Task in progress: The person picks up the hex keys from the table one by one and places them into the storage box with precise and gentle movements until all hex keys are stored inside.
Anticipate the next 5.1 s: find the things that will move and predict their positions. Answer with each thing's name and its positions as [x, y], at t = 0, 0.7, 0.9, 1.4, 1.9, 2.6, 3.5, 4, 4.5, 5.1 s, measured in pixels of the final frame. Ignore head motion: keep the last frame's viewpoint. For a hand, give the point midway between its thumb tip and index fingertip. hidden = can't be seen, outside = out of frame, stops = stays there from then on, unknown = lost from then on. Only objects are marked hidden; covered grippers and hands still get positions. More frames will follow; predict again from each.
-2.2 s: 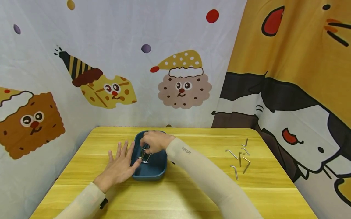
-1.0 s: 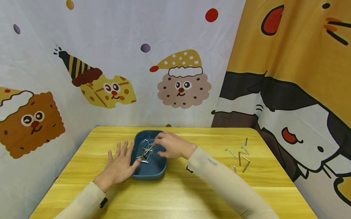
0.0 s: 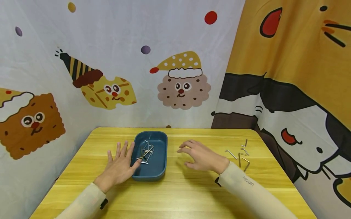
silver hex key: [235, 171] [235, 171] [235, 171] [235, 171] [235, 173] [235, 171] [231, 170] [226, 169] [217, 166] [206, 162]
right hand: [181, 159] [206, 164] [214, 167] [229, 175] [232, 174] [232, 173] [230, 173] [225, 170] [217, 166] [205, 163]

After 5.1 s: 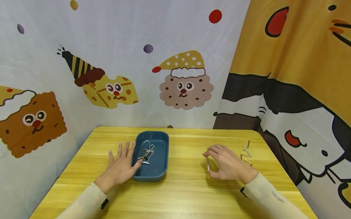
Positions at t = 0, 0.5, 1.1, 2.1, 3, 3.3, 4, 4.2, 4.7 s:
silver hex key: [208, 164] [197, 161] [188, 159] [173, 158] [160, 163] [159, 162] [157, 168] stops
right hand: [207, 164] [196, 162] [187, 160] [171, 159] [158, 164] [156, 163] [159, 162] [162, 162] [173, 158]

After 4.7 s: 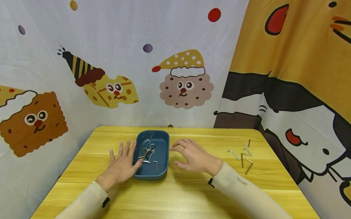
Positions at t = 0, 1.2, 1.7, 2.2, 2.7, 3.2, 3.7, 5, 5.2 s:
short silver hex key: [249, 144] [249, 144] [249, 144] [249, 144] [249, 143] [249, 144] [249, 145] [242, 147] [241, 147]
right hand: [173, 157] [219, 147] [234, 144] [246, 143] [250, 144] [248, 144] [247, 146] [241, 149] [240, 149]

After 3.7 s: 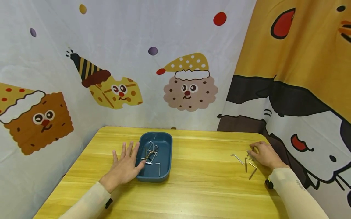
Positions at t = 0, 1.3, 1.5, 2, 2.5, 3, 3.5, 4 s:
short silver hex key: [253, 149] [246, 150] [245, 150] [241, 151] [234, 151] [227, 151] [217, 152] [204, 154]
right hand: [251, 150] [245, 153] [244, 153] [239, 153] [234, 152] [226, 152] [216, 153] [203, 155]

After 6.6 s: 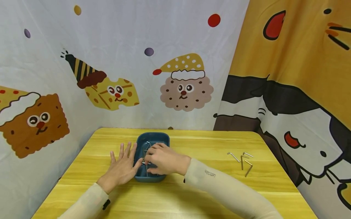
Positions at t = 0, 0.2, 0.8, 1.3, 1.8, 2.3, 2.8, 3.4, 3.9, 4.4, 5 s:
right hand: [148, 169] [151, 168] [172, 163] [197, 160] [222, 161] [239, 164] stops

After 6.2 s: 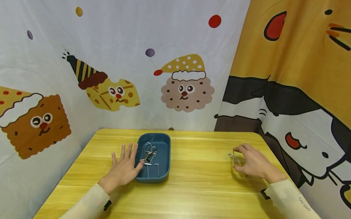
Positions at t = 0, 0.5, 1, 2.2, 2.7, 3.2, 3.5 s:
long metal hex key: [234, 158] [227, 158] [220, 158] [200, 159] [191, 159] [182, 159] [175, 158]
right hand: [235, 158] [227, 158] [221, 158] [201, 159] [192, 160] [182, 160] [175, 159]

